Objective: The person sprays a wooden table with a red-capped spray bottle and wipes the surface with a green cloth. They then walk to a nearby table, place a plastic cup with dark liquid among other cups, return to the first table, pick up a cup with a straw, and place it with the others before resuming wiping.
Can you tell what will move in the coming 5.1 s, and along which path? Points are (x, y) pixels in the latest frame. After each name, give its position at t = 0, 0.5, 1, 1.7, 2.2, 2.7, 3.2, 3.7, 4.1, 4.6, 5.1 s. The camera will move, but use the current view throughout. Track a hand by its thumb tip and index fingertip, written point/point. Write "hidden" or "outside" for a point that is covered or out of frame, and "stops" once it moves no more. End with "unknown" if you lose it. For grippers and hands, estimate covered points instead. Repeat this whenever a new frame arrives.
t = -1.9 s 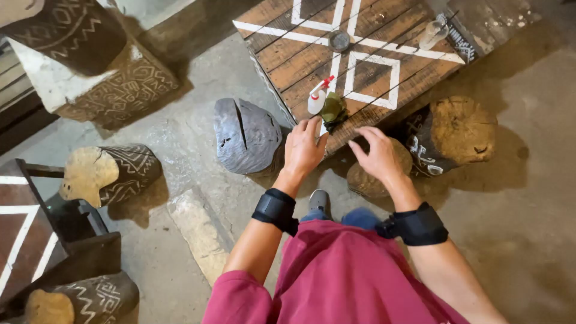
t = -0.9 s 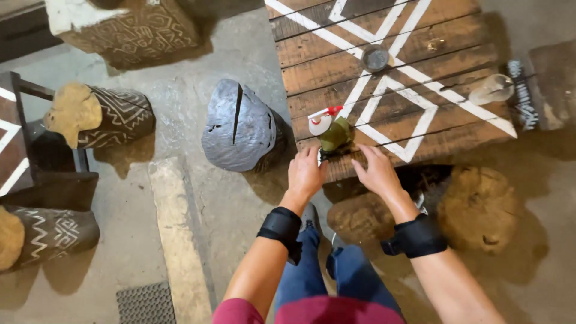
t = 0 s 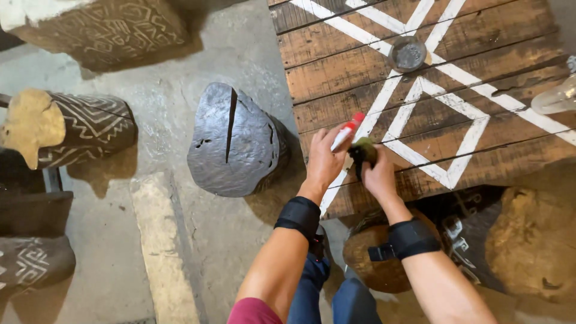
white spray bottle with red nozzle: (346, 140) (323, 234) outside outside outside outside outside outside (416, 272) (377, 167) (395, 182)
green cloth: (363, 153) (385, 186) (434, 313) outside (540, 296) outside outside outside (567, 216) (459, 161) (461, 182)
left hand: (349, 140)/(345, 126) (325, 233)/(314, 222) outside outside outside outside outside outside (453, 272)/(445, 254) (392, 162)/(383, 157) (416, 180)/(406, 173)
right hand: (366, 161)/(370, 147) (383, 201)/(378, 194) outside/(410, 301) outside outside/(526, 252) outside outside outside outside/(561, 191) (475, 157)/(463, 148) (470, 180)/(462, 168)

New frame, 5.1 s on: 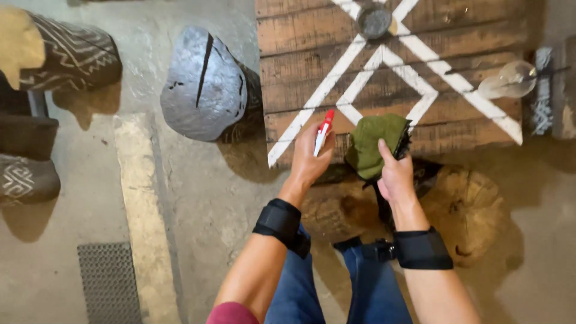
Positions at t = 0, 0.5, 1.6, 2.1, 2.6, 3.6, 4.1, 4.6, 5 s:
white spray bottle with red nozzle: (322, 138) (309, 91) (322, 74) (318, 74) (292, 76) (280, 71) (279, 70) (272, 77) (267, 75)
green cloth: (376, 144) (357, 85) (373, 75) (389, 64) (335, 50) (314, 55) (388, 41) (300, 59) (299, 47)
round gray ashtray: (374, 21) (374, 21) (374, 21) (374, 21) (349, 14) (344, 1) stops
left hand: (332, 135)/(327, 129) (318, 89)/(314, 80) (329, 74)/(322, 75) (326, 74)/(317, 77) (301, 74)/(296, 73) (291, 65)/(287, 68) (288, 66)/(284, 70) (280, 72)/(276, 74) (275, 72)/(271, 71)
right hand: (382, 142)/(380, 133) (356, 85)/(361, 72) (374, 75)/(381, 70) (386, 71)/(397, 60) (321, 65)/(324, 37) (298, 80)/(298, 52) (367, 63)/(378, 60) (294, 84)/(289, 59) (297, 73)/(284, 45)

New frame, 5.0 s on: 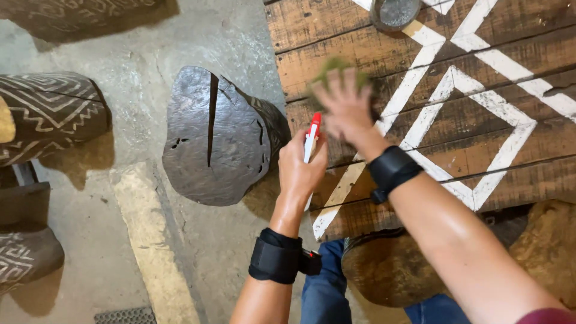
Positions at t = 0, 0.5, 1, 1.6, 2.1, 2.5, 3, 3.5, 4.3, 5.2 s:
white spray bottle with red nozzle: (311, 141) (325, 159) (343, 172) (344, 170) (371, 167) (420, 153) (411, 194) (363, 237) (334, 216) (318, 215)
green cloth: (338, 83) (411, 78) (354, 131) (376, 111) (423, 121) (478, 128) (486, 142) (420, 141) (400, 118) (314, 150)
left hand: (325, 138)/(316, 133) (337, 152)/(331, 146) (356, 162)/(349, 156) (360, 160)/(352, 155) (383, 161)/(375, 154) (433, 159)/(418, 152) (424, 196)/(406, 195) (377, 233)/(364, 227) (348, 211)/(340, 203) (331, 208)/(325, 202)
right hand: (338, 117)/(316, 82) (407, 113)/(400, 76) (351, 175)/(334, 130) (368, 142)/(364, 107) (432, 126)/(417, 121) (485, 134)/(472, 124) (496, 148)/(491, 138) (392, 163)/(399, 134) (379, 145)/(378, 110) (319, 185)/(296, 165)

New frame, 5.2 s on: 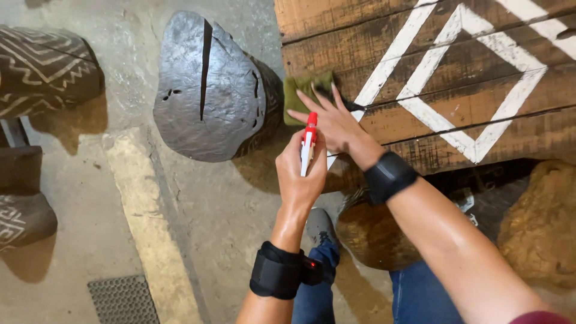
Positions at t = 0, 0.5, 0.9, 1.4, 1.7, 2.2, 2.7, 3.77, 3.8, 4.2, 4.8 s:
white spray bottle with red nozzle: (308, 147) (346, 140) (366, 118) (319, 154) (304, 172) (294, 184) (375, 191) (341, 211) (337, 212) (315, 215) (297, 209)
green cloth: (309, 95) (470, 73) (395, 112) (400, 114) (328, 134) (314, 138) (492, 99) (372, 147) (357, 151) (429, 148) (322, 178)
left hand: (321, 137)/(316, 134) (362, 131)/(355, 123) (384, 109)/(378, 100) (336, 142)/(330, 136) (321, 165)/(314, 154) (308, 173)/(301, 164) (392, 183)/(384, 172) (356, 208)/(347, 200) (351, 210)/(342, 201) (328, 212)/(320, 204) (311, 204)/(304, 199)
right hand: (313, 134)/(289, 112) (434, 101)/(447, 67) (397, 137)/(376, 113) (386, 145)/(382, 110) (314, 177)/(302, 147) (318, 180)/(297, 159) (470, 128)/(484, 107) (350, 179)/(350, 149) (337, 184)/(335, 154) (419, 179)/(419, 143) (320, 213)/(307, 187)

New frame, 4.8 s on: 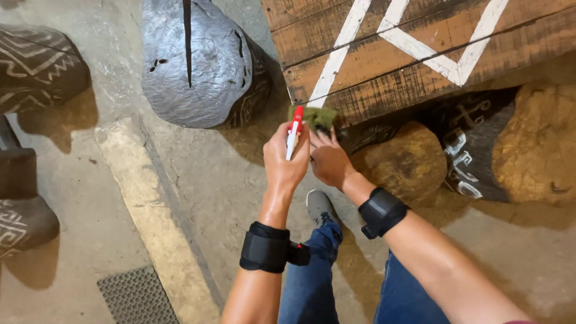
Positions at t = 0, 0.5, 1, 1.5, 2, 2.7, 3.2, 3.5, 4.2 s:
white spray bottle with red nozzle: (293, 135) (293, 135) (328, 128) (369, 127) (425, 190) outside outside outside outside
green cloth: (316, 120) (339, 56) (356, 116) (385, 102) (470, 115) outside outside outside outside
left hand: (307, 126)/(299, 126) (304, 128)/(298, 124) (341, 120)/(333, 119) (384, 118)/(374, 117) (455, 186)/(442, 165) unknown
right hand: (318, 156)/(303, 130) (324, 86)/(312, 59) (380, 135)/(354, 119) (381, 128)/(374, 111) (483, 137)/(473, 109) outside outside/(307, 293) outside outside

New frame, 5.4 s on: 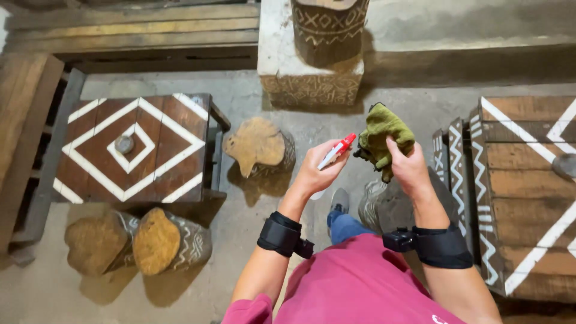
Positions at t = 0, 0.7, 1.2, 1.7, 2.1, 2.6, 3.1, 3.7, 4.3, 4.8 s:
white spray bottle with red nozzle: (333, 155) (394, 30) (483, 9) outside outside outside outside outside outside outside
green cloth: (385, 138) (432, 42) (501, 61) (561, 111) outside outside outside outside outside outside
left hand: (347, 155)/(346, 145) (406, 33)/(408, 24) (486, 16)/(498, 12) (574, 66)/outside outside outside outside outside outside outside
right hand: (387, 139)/(382, 134) (436, 39)/(434, 36) (503, 59)/(502, 60) (562, 108)/(563, 109) outside outside outside outside outside outside

